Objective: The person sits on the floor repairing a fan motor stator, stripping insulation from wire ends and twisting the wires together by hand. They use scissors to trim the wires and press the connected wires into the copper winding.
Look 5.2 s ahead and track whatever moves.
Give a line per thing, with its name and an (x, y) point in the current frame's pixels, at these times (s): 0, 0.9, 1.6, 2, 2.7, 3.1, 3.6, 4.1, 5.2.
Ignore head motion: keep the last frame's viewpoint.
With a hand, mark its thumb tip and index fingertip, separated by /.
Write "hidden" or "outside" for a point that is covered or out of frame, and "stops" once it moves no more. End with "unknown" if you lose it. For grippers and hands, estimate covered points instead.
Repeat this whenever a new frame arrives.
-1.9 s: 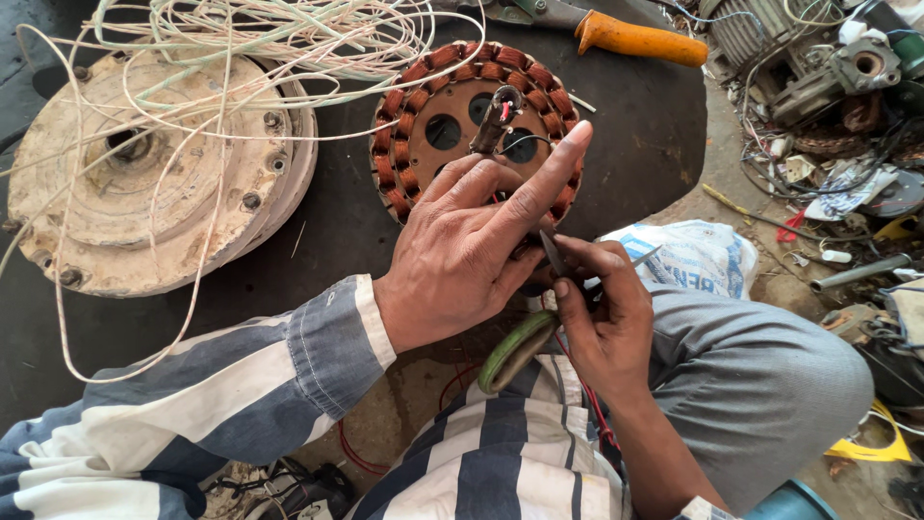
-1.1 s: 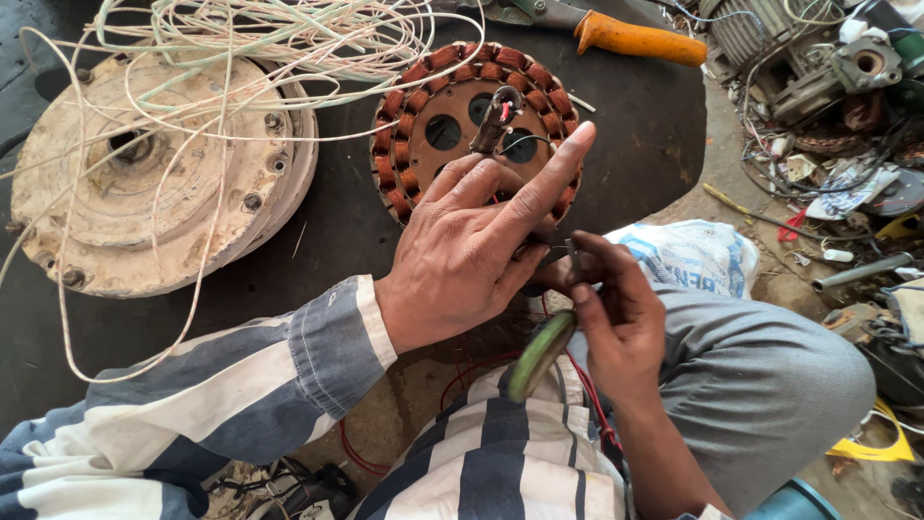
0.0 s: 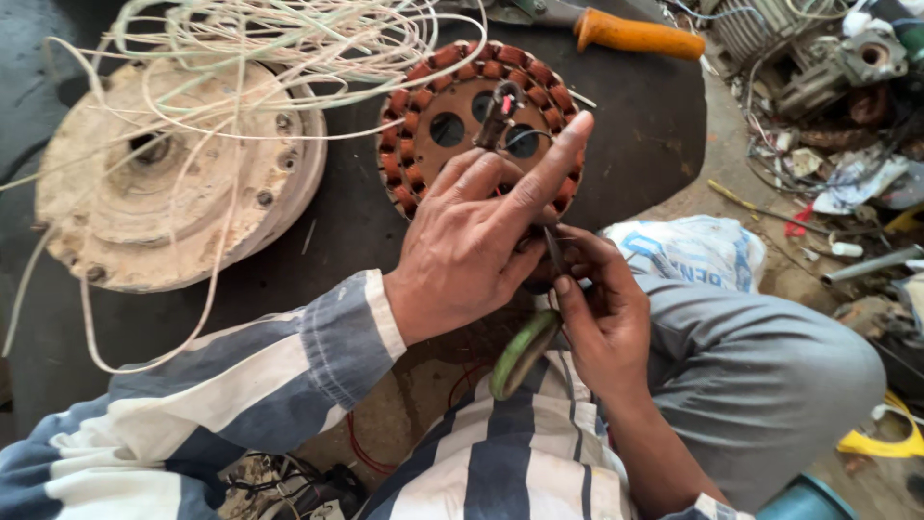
green-handled scissors: (556, 300) (555, 303) (613, 279) (643, 276) (628, 243) (627, 249) (657, 222) (617, 202) (615, 206)
left hand: (542, 241)/(569, 112) (539, 246)/(568, 112) (547, 244)/(581, 115) (547, 238)/(579, 147) (551, 239)/(583, 144) (550, 236)/(588, 141) (554, 226)/(585, 148) (569, 244)/(596, 148) (555, 236)/(592, 155)
right hand: (560, 280)/(565, 232) (559, 281)/(567, 231) (624, 267)/(637, 228) (617, 292)/(637, 230) (555, 254)/(719, 200) (558, 264)/(703, 208) (616, 248)/(666, 190) (618, 219)/(623, 201) (611, 237)/(622, 208)

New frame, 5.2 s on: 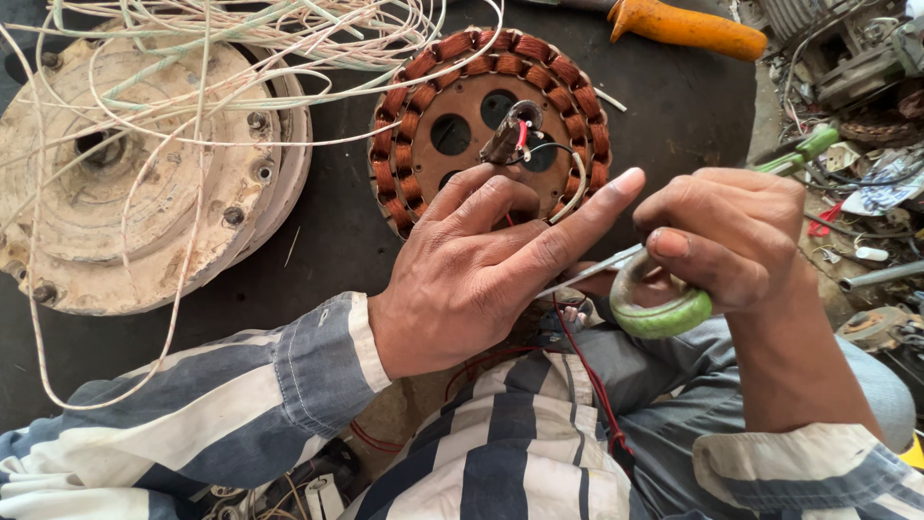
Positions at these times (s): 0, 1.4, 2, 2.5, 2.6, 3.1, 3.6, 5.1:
green-handled scissors: (650, 251) outside (617, 19) (614, 31) stops
thin blue lead wire: hidden hidden (561, 233) (558, 236) (560, 234) (568, 230) (577, 225) (576, 248)
left hand: (568, 260)/(623, 176) (545, 284)/(628, 189) (530, 264)/(565, 137) (517, 245)/(509, 119) (519, 246)/(510, 119) (515, 253)/(502, 121) (525, 251)/(550, 162) (544, 235)/(562, 117)
right hand: (633, 258)/(651, 233) (561, 4)/outside (637, 64)/outside (570, 251)/(567, 211) (573, 244)/(565, 208) (572, 247)/(533, 174) (587, 225)/(594, 181) (620, 242)/(626, 224)

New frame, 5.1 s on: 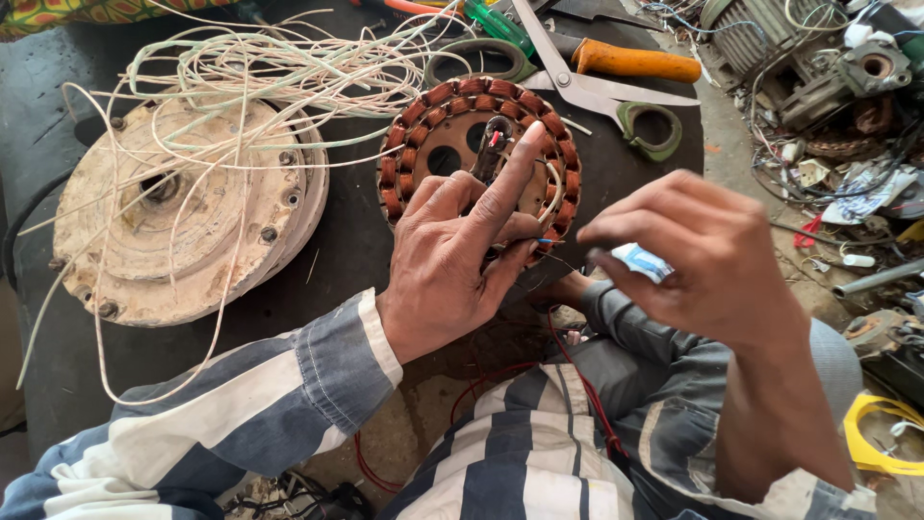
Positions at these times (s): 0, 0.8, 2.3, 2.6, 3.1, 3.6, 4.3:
left hand: (527, 247)/(529, 146) (533, 246)/(535, 147) (541, 243)/(569, 154) (540, 248)/(561, 150) (541, 251)/(555, 155) (547, 246)/(555, 149) (543, 256)/(561, 155)
right hand: (594, 249)/(596, 232) (554, 273)/(551, 253) (565, 235)/(562, 234) (570, 234)/(562, 233) (568, 239)/(563, 235) (565, 244)/(563, 229) (560, 242)/(565, 247)

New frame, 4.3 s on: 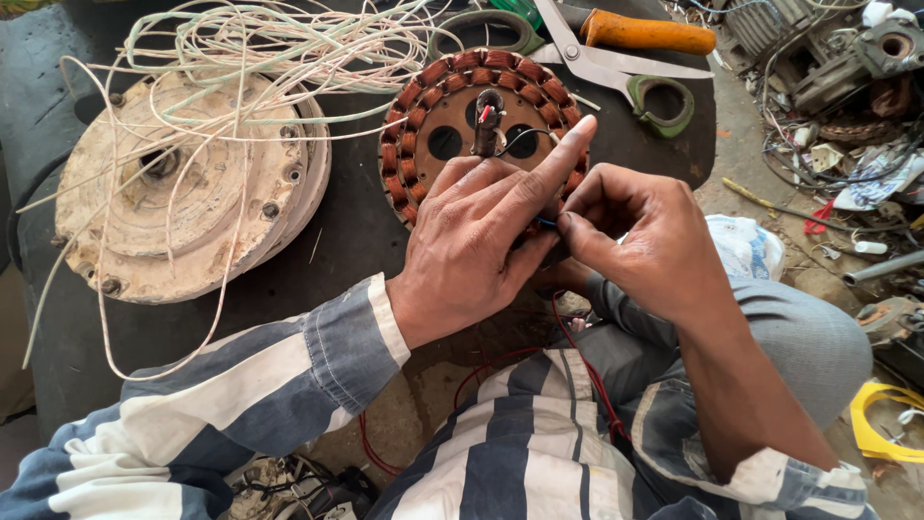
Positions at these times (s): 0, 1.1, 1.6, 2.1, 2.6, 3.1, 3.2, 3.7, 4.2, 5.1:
left hand: (549, 236)/(569, 128) (550, 231)/(566, 131) (549, 222)/(570, 122) (553, 225)/(583, 110) (555, 224)/(576, 124) (558, 228)/(569, 128) (556, 226)/(568, 128) (557, 225)/(573, 117) stops
right hand: (566, 224)/(571, 229) (575, 222)/(567, 212) (568, 222)/(571, 211) (594, 213)/(595, 202) (571, 225)/(579, 215) (586, 216)/(595, 204) (578, 223)/(586, 213) (578, 219)/(568, 230) (569, 230)/(582, 217) (574, 234)/(584, 223)

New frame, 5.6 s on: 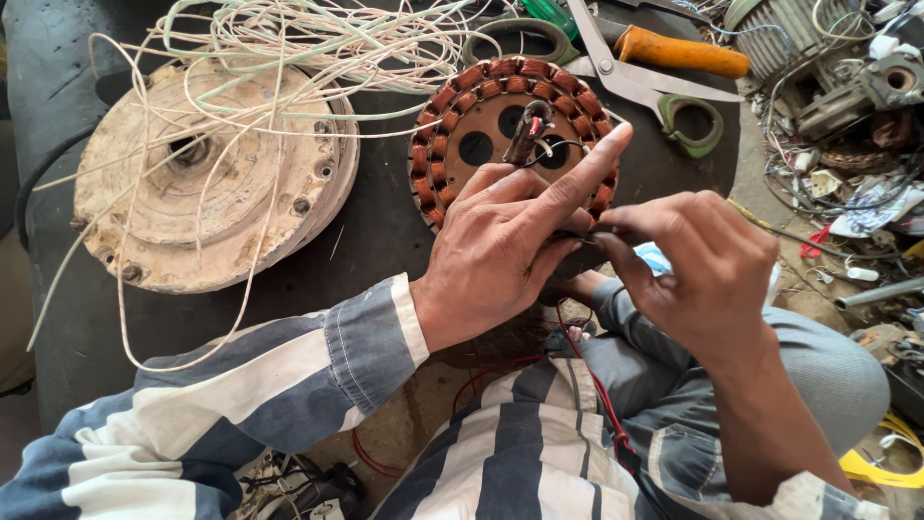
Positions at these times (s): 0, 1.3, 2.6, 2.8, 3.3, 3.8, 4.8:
right hand: (604, 235)/(617, 221) (599, 246)/(605, 235) (594, 237)/(608, 232) (598, 245)/(601, 237) (604, 235)/(622, 233) (592, 243)/(604, 234) (605, 244)/(611, 238)

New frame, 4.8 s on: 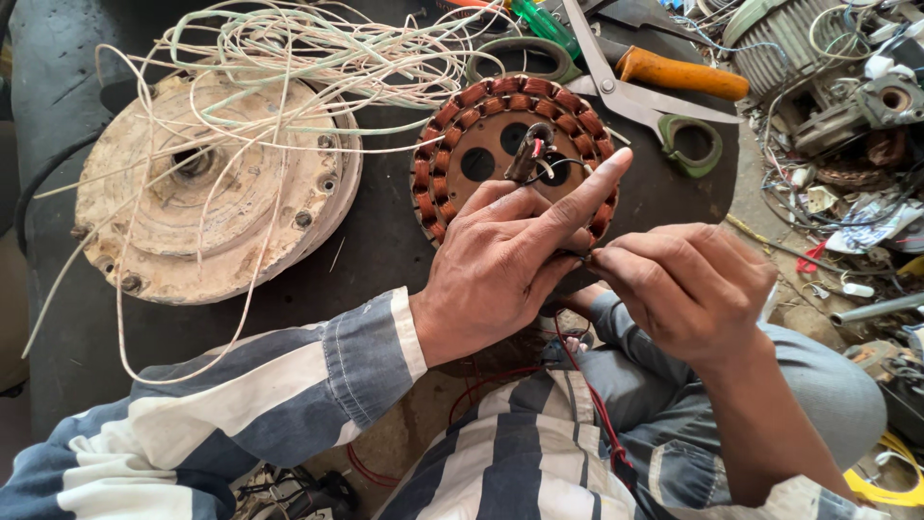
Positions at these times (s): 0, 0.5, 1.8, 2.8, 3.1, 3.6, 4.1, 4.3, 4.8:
left hand: (584, 261)/(607, 157) (579, 255)/(610, 148) (583, 257)/(605, 153) (581, 256)/(606, 151) (582, 256)/(613, 144) (572, 253)/(611, 145) (569, 254)/(607, 147) (569, 254)/(607, 146) (560, 245)/(575, 143)
right hand: (603, 258)/(610, 253) (593, 259)/(598, 245) (598, 255)/(602, 249) (605, 243)/(601, 257) (594, 254)/(605, 242) (589, 255)/(597, 237) (588, 251)/(601, 236) (585, 252)/(596, 241) (602, 223)/(605, 220)

